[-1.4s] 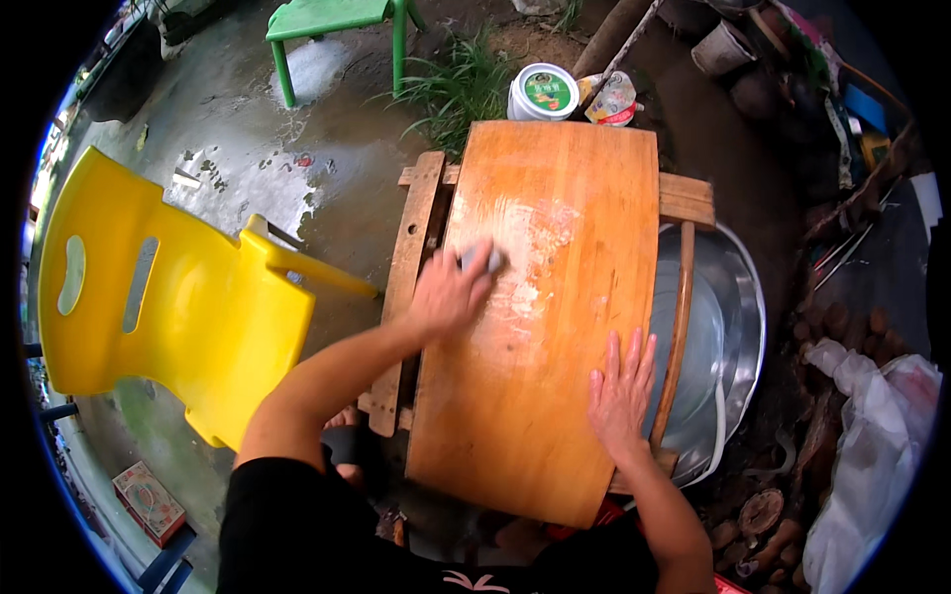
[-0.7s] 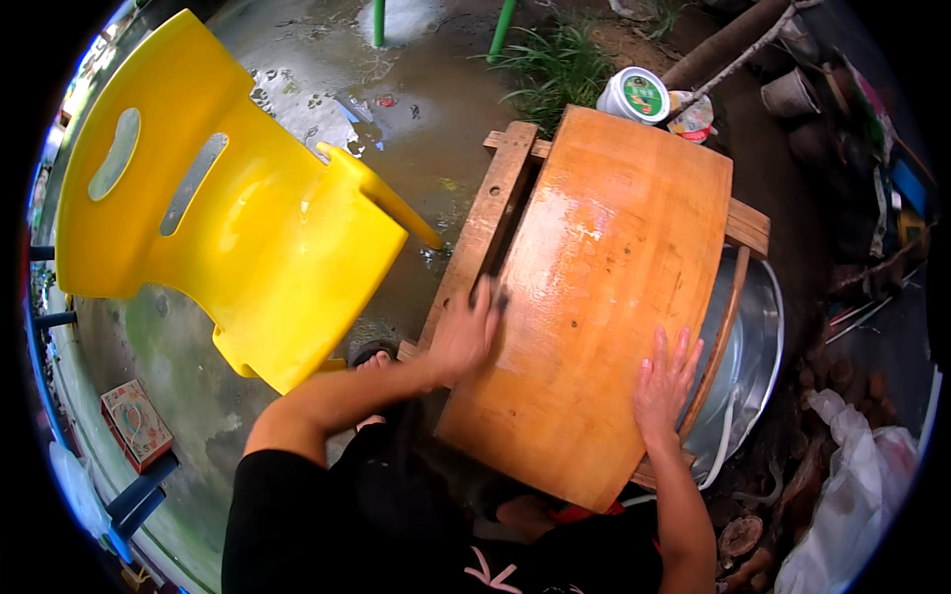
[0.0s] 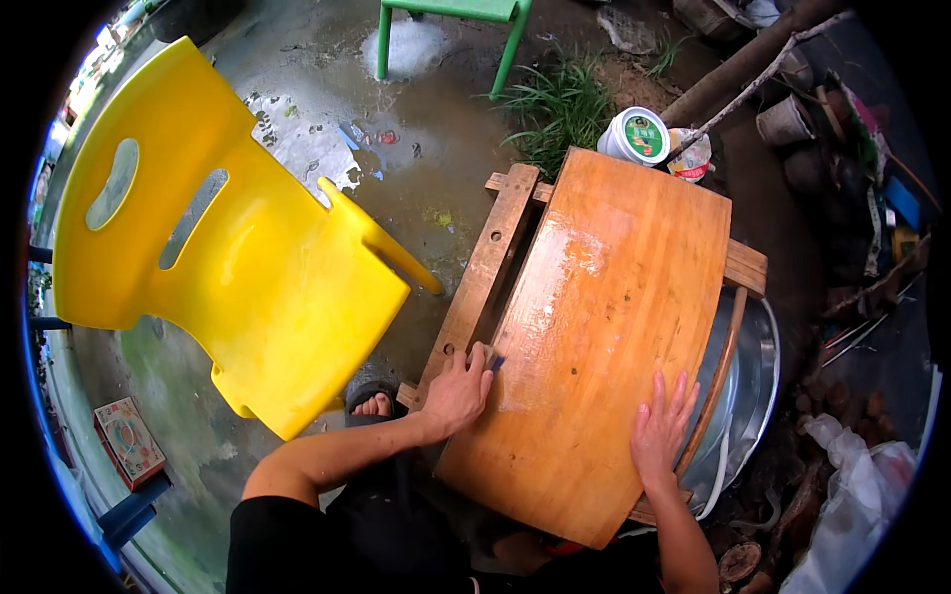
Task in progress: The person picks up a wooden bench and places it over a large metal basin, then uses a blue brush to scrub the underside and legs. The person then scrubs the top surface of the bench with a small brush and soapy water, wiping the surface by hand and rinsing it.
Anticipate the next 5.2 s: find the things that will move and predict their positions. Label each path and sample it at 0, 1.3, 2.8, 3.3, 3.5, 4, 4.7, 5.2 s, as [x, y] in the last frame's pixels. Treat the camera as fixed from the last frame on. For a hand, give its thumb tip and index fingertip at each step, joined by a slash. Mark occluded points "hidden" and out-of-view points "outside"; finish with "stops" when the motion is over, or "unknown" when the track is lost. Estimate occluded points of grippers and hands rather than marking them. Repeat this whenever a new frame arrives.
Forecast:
scrub brush with blue bristles: [480, 362] [489, 204] [460, 343] [497, 199] [498, 233] [492, 164] [554, 371] [601, 319]
left hand: [493, 367]/[482, 340] [508, 217]/[496, 193] [468, 355]/[474, 321] [504, 202]/[491, 187] [499, 230]/[483, 219] [493, 161]/[484, 169] [529, 378]/[536, 378] [451, 368]/[462, 369]
right hand: [646, 409]/[662, 376] [640, 412]/[654, 380] [641, 401]/[657, 369] [629, 411]/[650, 377] [606, 399]/[625, 363] [540, 335]/[556, 293] [538, 372]/[574, 342] [597, 328]/[598, 300]

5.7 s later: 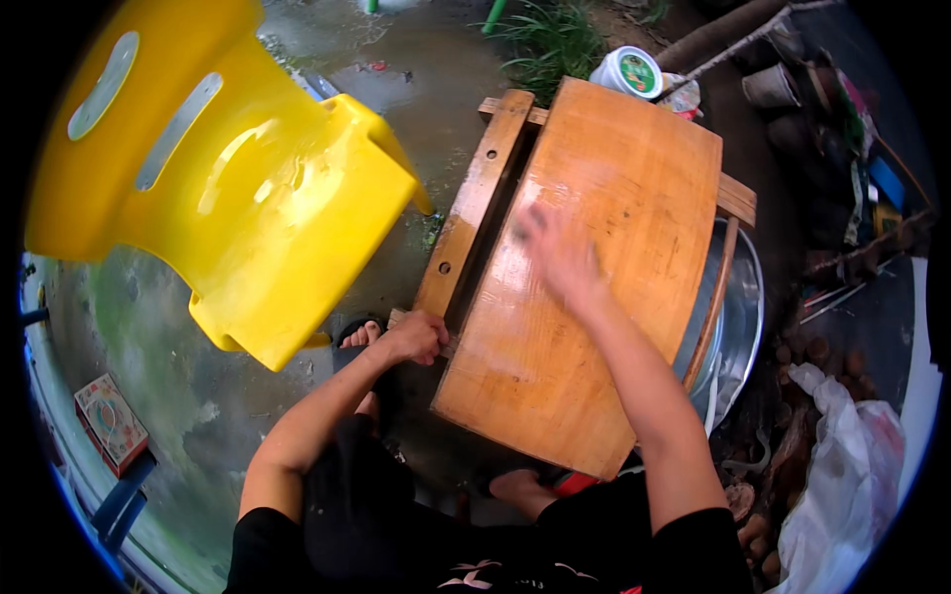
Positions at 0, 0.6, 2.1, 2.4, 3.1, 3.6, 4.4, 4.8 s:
scrub brush with blue bristles: [535, 233] [512, 231] [552, 426] [468, 382] [478, 301] [577, 369] [598, 447] [649, 385]
left hand: [434, 341]/[444, 341] [417, 332]/[425, 331] [407, 356]/[436, 369] [403, 358]/[433, 367] [412, 361]/[444, 368] [429, 365]/[439, 373] [514, 428]/[524, 398] [505, 423]/[521, 395]
right hand: [532, 247]/[525, 220] [508, 269]/[494, 243] [540, 445]/[510, 428] [458, 400]/[428, 381] [483, 330]/[467, 301] [570, 377]/[565, 353] [583, 450]/[616, 436] [632, 397]/[656, 378]

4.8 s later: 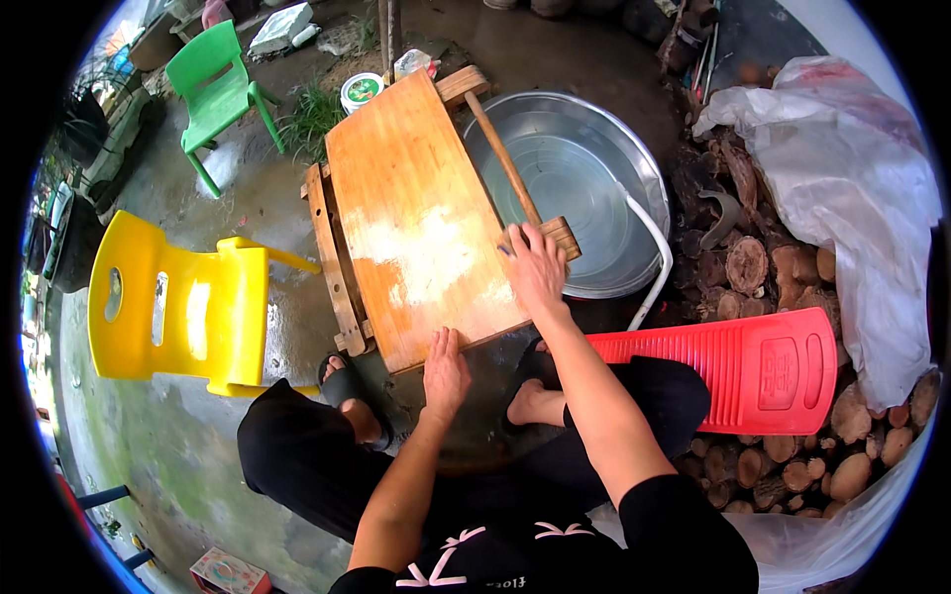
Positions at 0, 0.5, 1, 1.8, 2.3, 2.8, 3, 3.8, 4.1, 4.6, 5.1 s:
scrub brush with blue bristles: [517, 242] [546, 228] [530, 257] [531, 245] [493, 209] [489, 197] [485, 235] [381, 265] [401, 163] [408, 166] [407, 169]
yellow plastic chair: [190, 312] [190, 312] [188, 320] [153, 417] stops
left hand: [457, 358]/[449, 330] [462, 363]/[459, 331] [307, 334]/[303, 332] [267, 467]/[264, 469] [322, 372]/[318, 384] [399, 307]/[394, 316] [403, 305]/[398, 304] [374, 286]/[359, 270] [377, 246]/[370, 235] [351, 118]/[348, 125] [360, 103]/[357, 115]
right hand: [517, 262]/[513, 232] [546, 242]/[546, 213] [527, 277]/[528, 243] [522, 268]/[525, 236] [487, 224]/[485, 194] [489, 206]/[486, 178] [492, 254]/[471, 226] [394, 262]/[369, 255] [407, 175]/[393, 153] [409, 179]/[383, 165] [403, 183]/[383, 166]

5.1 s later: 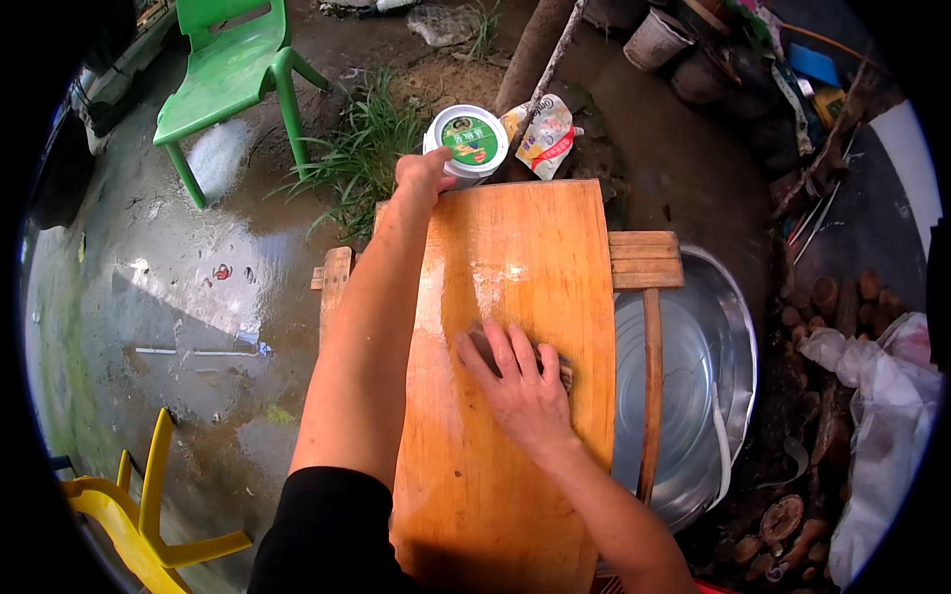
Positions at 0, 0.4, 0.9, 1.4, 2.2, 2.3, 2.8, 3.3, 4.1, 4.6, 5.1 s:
scrub brush with blue bristles: [508, 355] [508, 351] [440, 491] hidden hidden hidden hidden hidden hidden hidden [485, 552]
small white plastic tub: [465, 153] [391, 160] [278, 572] [285, 589] outside stops
round white lid with green label: [467, 141] [396, 148] [277, 566] [285, 576] [279, 592] outside outside outside stops
left hand: [447, 149]/[435, 163] [364, 187]/[364, 190] [281, 559]/[282, 559] [287, 565]/[286, 566] [318, 573]/[312, 569] [314, 576]/[309, 573] outside/[242, 593] [190, 573]/[197, 564] [310, 555]/[307, 555] [317, 580]/[311, 572] [260, 563]/[260, 562]
right hand: [492, 371]/[469, 335] [495, 364]/[471, 329] [448, 498]/[416, 479] [435, 548]/[427, 524] [452, 537]/[450, 511] [456, 534]/[454, 507] [464, 527]/[461, 504] [471, 522]/[466, 504] [445, 565]/[434, 542] [434, 562]/[424, 541] [481, 558]/[484, 526]

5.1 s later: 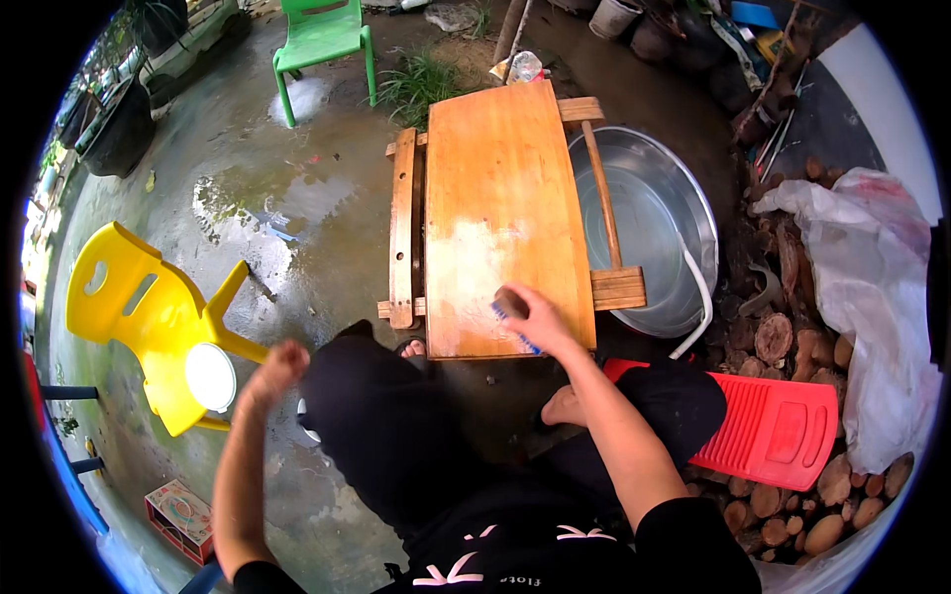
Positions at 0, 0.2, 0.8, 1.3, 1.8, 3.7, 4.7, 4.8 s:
scrub brush with blue bristles: [513, 313] [583, 304] [598, 307] [529, 289] [552, 240] [549, 271] [521, 332] [567, 334]
left hand: [314, 359]/[313, 362] [407, 275]/[403, 274] [562, 320]/[557, 293] [542, 307]/[528, 278] [555, 268]/[551, 241] [549, 292]/[549, 263] [529, 354]/[527, 324] [573, 358]/[578, 326]
right hand: [510, 320]/[510, 284] [573, 291]/[583, 264] [609, 293]/[603, 278] [591, 294]/[591, 283] [588, 298]/[584, 281] [620, 301]/[595, 285] [619, 290]/[599, 277] [618, 290]/[599, 278]

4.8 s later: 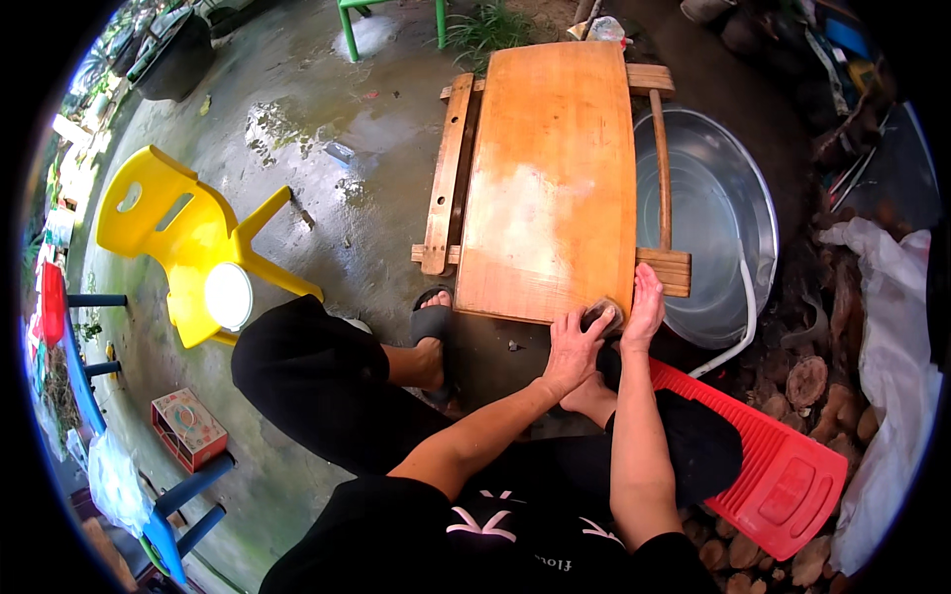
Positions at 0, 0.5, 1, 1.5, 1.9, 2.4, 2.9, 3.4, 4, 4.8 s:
scrub brush with blue bristles: [597, 316] [606, 318] [597, 311] [628, 280] [627, 280] [663, 290] [633, 294] [639, 308] [706, 292] [684, 283]
left hand: [597, 342]/[610, 310] [595, 341]/[622, 316] [586, 337]/[603, 309] [620, 305]/[638, 277] [620, 308]/[639, 274] [597, 304]/[606, 270] [579, 320]/[594, 274] stops
right hand: [661, 282]/[644, 264] [665, 298]/[643, 279] [655, 323]/[638, 309] [638, 314]/[625, 292] [642, 309]/[629, 291] [648, 292]/[682, 289] [627, 302]/[652, 287] [631, 316]/[656, 297] [704, 288]/[726, 283] [679, 277]/[700, 276]

